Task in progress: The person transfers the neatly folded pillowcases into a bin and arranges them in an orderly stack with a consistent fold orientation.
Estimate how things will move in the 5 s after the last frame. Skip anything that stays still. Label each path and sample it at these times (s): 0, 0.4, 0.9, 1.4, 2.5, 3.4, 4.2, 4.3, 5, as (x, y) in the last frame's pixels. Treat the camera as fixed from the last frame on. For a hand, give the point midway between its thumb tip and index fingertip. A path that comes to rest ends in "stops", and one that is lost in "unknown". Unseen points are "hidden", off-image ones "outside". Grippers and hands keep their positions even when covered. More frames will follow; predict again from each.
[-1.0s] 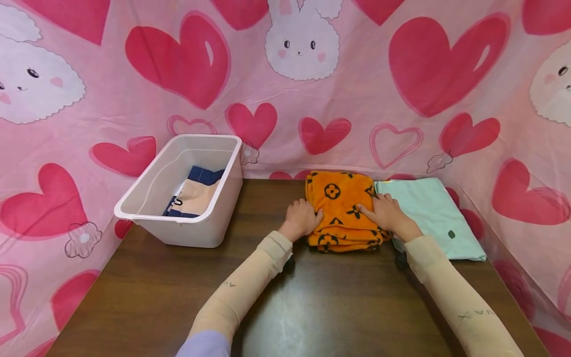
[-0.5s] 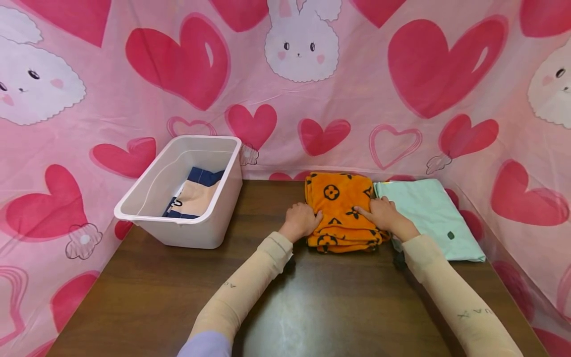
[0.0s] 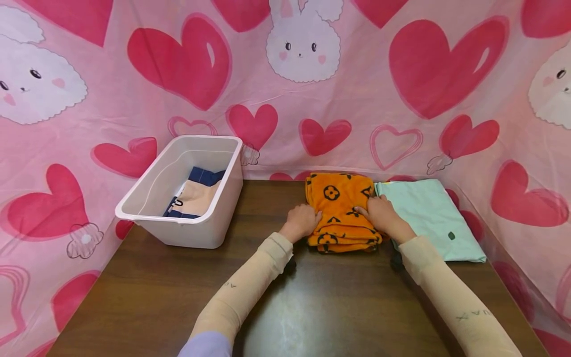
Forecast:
left hand: (316, 219) (316, 215) (318, 217) (318, 212) (317, 209) (314, 205) (308, 205) stops
right hand: (365, 215) (365, 214) (366, 214) (366, 212) (367, 209) (367, 205) (362, 204) stops

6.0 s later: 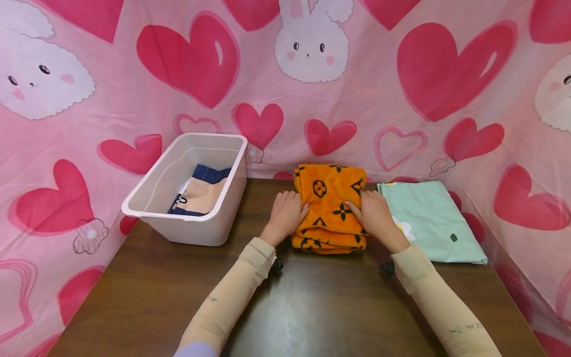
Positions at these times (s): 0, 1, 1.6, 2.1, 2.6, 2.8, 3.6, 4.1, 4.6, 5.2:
orange patterned folded pillowcase: (329, 208) (326, 207) (321, 207) (316, 207) (313, 207) (312, 207) (306, 205) (302, 203) stops
left hand: (303, 204) (299, 202) (294, 202) (288, 202) (284, 202) (283, 201) (277, 199) (273, 197) (270, 195) (269, 194)
right hand: (356, 207) (351, 205) (346, 205) (341, 204) (337, 203) (336, 203) (329, 201) (325, 197) stops

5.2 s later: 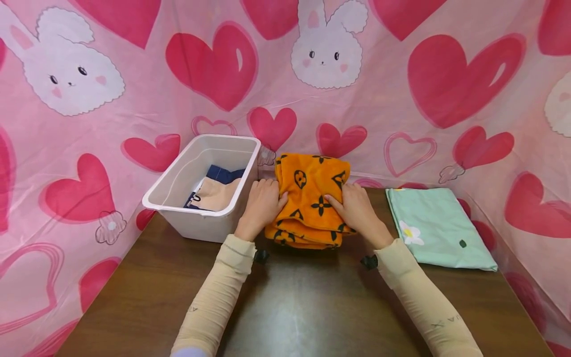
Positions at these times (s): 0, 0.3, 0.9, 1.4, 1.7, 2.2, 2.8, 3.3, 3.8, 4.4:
orange patterned folded pillowcase: (310, 200) (308, 200) (306, 198) (304, 197) (303, 197) (302, 195) (300, 194) (299, 193) (296, 193) (292, 191)
left hand: (281, 193) (280, 192) (277, 191) (274, 190) (274, 189) (273, 187) (270, 186) (268, 184) (266, 184) (261, 182)
right hand: (332, 196) (330, 195) (328, 194) (325, 192) (325, 191) (324, 190) (320, 187) (320, 187) (319, 190) (315, 187)

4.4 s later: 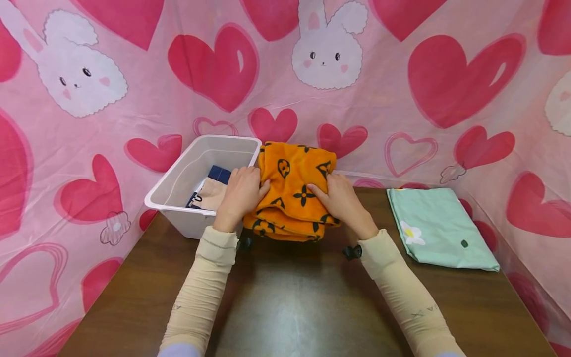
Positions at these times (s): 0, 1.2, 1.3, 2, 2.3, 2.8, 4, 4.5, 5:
orange patterned folded pillowcase: (293, 190) (288, 186) (288, 186) (285, 183) (284, 180) (280, 177) (268, 171) (263, 170) (260, 167)
left hand: (262, 182) (258, 177) (258, 177) (254, 172) (253, 169) (249, 165) (235, 157) (230, 155) (225, 153)
right hand: (315, 187) (310, 182) (310, 182) (308, 178) (306, 174) (303, 171) (292, 167) (287, 165) (283, 163)

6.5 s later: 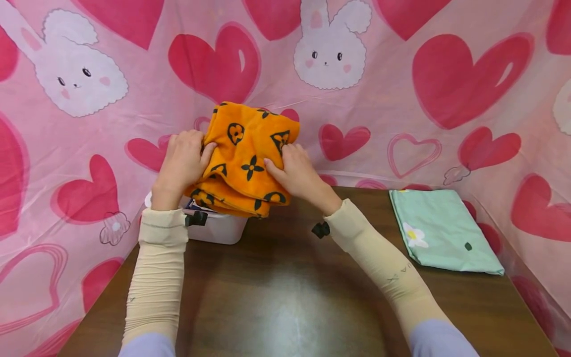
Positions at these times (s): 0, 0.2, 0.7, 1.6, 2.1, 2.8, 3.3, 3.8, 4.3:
orange patterned folded pillowcase: (244, 160) (242, 158) (241, 155) (237, 152) (232, 148) (223, 145) (215, 144) (212, 150) (214, 159)
left hand: (207, 144) (205, 143) (202, 141) (193, 139) (187, 135) (176, 130) (166, 129) (166, 135) (172, 143)
right hand: (270, 158) (269, 158) (265, 155) (254, 150) (249, 147) (239, 147) (231, 147) (230, 153) (231, 161)

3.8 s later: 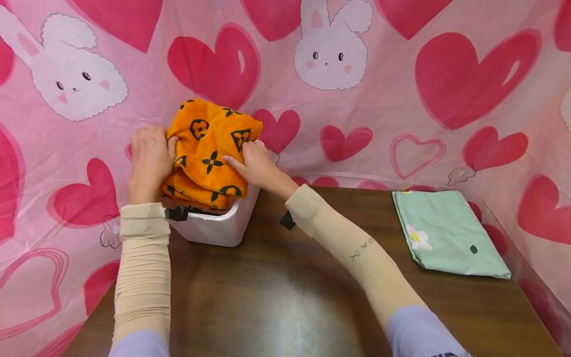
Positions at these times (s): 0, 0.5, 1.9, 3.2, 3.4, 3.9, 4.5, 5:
orange patterned folded pillowcase: (209, 155) (212, 163) (207, 171) (219, 189) stops
left hand: (165, 138) (171, 146) (172, 156) (189, 163) (200, 164) (232, 168) (276, 181) (295, 206)
right hand: (229, 156) (231, 163) (227, 171) (240, 173) (248, 174) (266, 184) (295, 198) (321, 204)

